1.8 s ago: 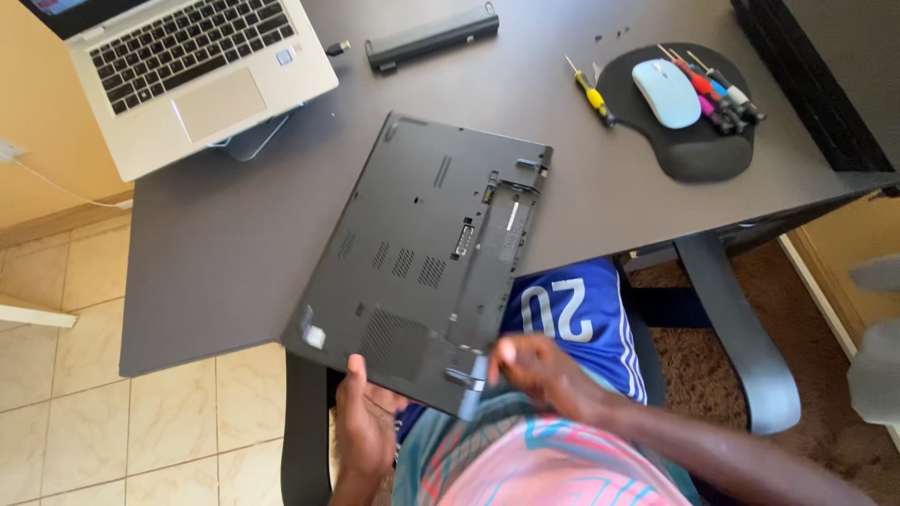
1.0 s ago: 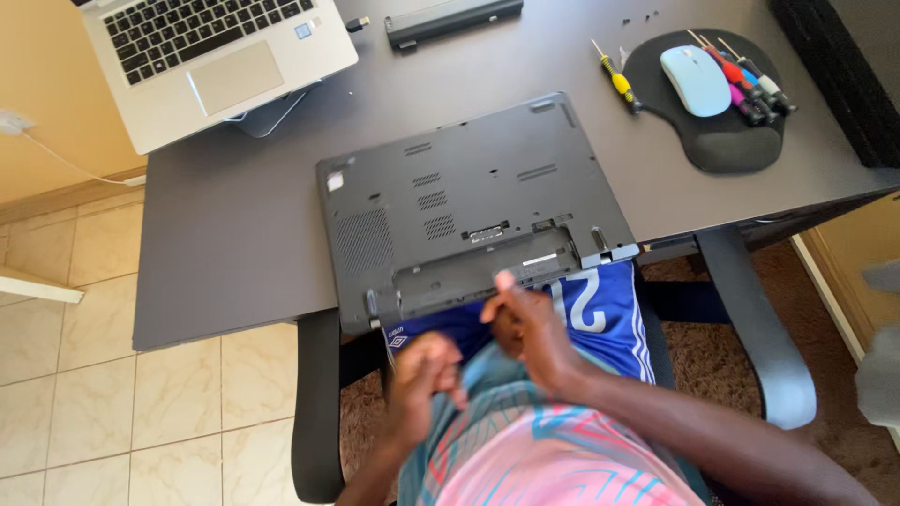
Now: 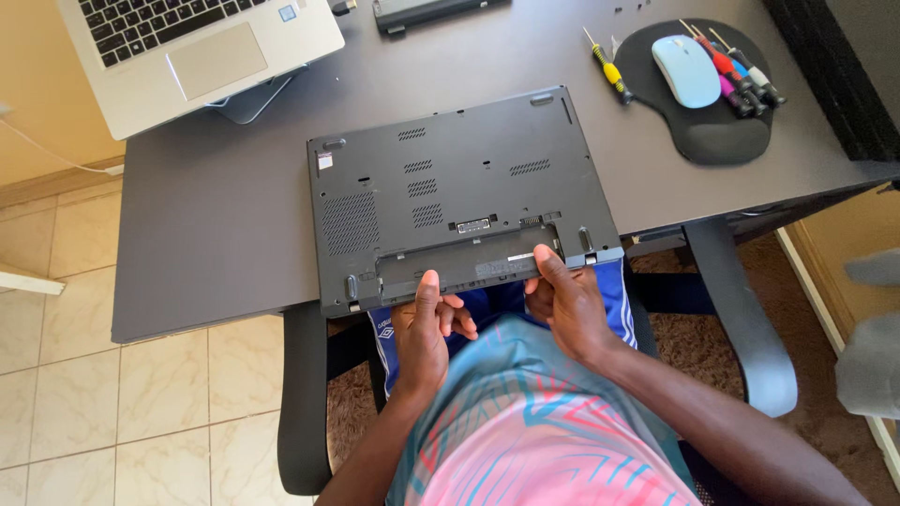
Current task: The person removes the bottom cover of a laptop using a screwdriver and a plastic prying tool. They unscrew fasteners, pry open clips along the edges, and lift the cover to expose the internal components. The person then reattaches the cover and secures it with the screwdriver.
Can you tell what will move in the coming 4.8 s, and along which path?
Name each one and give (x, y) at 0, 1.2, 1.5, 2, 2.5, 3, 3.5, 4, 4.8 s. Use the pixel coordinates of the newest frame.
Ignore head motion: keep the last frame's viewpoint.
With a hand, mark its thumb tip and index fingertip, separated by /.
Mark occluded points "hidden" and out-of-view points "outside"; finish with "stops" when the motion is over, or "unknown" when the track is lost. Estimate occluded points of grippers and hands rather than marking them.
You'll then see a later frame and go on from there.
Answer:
black laptop: (461, 200) (425, 220) (426, 221) (442, 212) (487, 184) (485, 182) (498, 183) (511, 181) (503, 181)
left hand: (425, 277)/(455, 305) (478, 290)/(491, 310) (475, 289)/(492, 309) (493, 290)/(513, 327) (370, 316)/(415, 337) (397, 305)/(423, 336) (389, 296)/(415, 348) (386, 279)/(437, 327) (389, 281)/(404, 347)
right hand: (548, 250)/(539, 290) (546, 270)/(535, 313) (572, 269)/(544, 314) (550, 311)/(560, 321) (523, 272)/(504, 316) (481, 272)/(481, 310) (479, 267)/(471, 325) (437, 255)/(465, 307) (512, 248)/(510, 290)

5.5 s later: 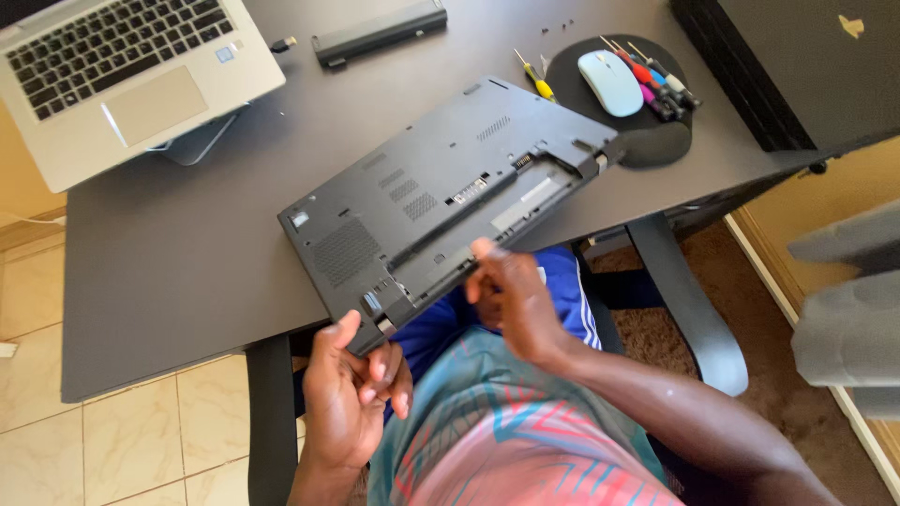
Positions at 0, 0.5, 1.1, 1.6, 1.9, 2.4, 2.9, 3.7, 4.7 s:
black laptop: (447, 204) (451, 232) (460, 231) (437, 233) (434, 234) (442, 174) (453, 142) (421, 168) (421, 168)
left hand: (343, 318)/(368, 377) (348, 307)/(387, 308) (367, 329)/(400, 327) (420, 331)/(454, 338) (471, 322)/(499, 333) (475, 269)/(505, 284) (457, 283)/(460, 289) (457, 335)/(449, 345) (389, 205)/(371, 241)
right hand: (487, 252)/(482, 300) (506, 284)/(508, 326) (559, 319)/(585, 345) (587, 278)/(571, 314) (573, 231)/(588, 256) (570, 126)/(582, 135) (618, 117)/(603, 118) (657, 29)/(649, 24) (584, 87)/(563, 80)

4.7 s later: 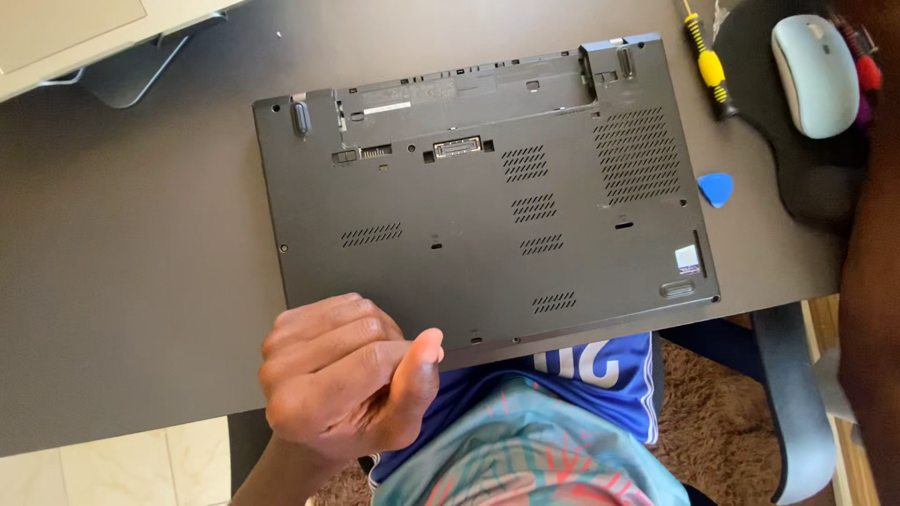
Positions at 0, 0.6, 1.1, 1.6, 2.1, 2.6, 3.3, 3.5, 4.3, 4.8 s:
left hand: (434, 320)/(398, 370) (465, 380)/(483, 360) (463, 386)/(477, 365) (482, 366)/(477, 353) (493, 368)/(489, 355) (492, 369)/(482, 346) (490, 359)/(484, 335) stops
right hand: (724, 69)/(695, 49) (561, 346)/(538, 328) (531, 388)/(518, 354) (530, 366)/(522, 351) (720, 333)/(733, 307) (698, 338)/(704, 305) (701, 336)/(707, 317) (696, 334)/(707, 318) (688, 327)/(708, 311) (699, 326)/(722, 308)

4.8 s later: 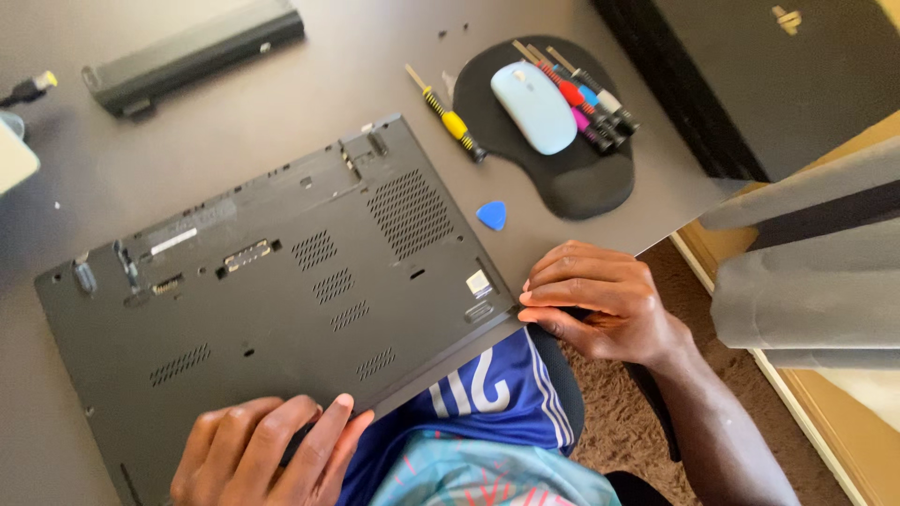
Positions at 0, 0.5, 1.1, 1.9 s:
yellow and black screwdriver: (450, 119) (450, 119) (485, 60) (590, 296)
left hand: (357, 416)/(337, 402) (361, 409)/(339, 395) (357, 406)/(341, 387) (385, 401)/(384, 374)
right hand: (524, 317)/(531, 297) (591, 111)/(601, 81) (514, 100)/(524, 86) (600, 313)/(601, 263)

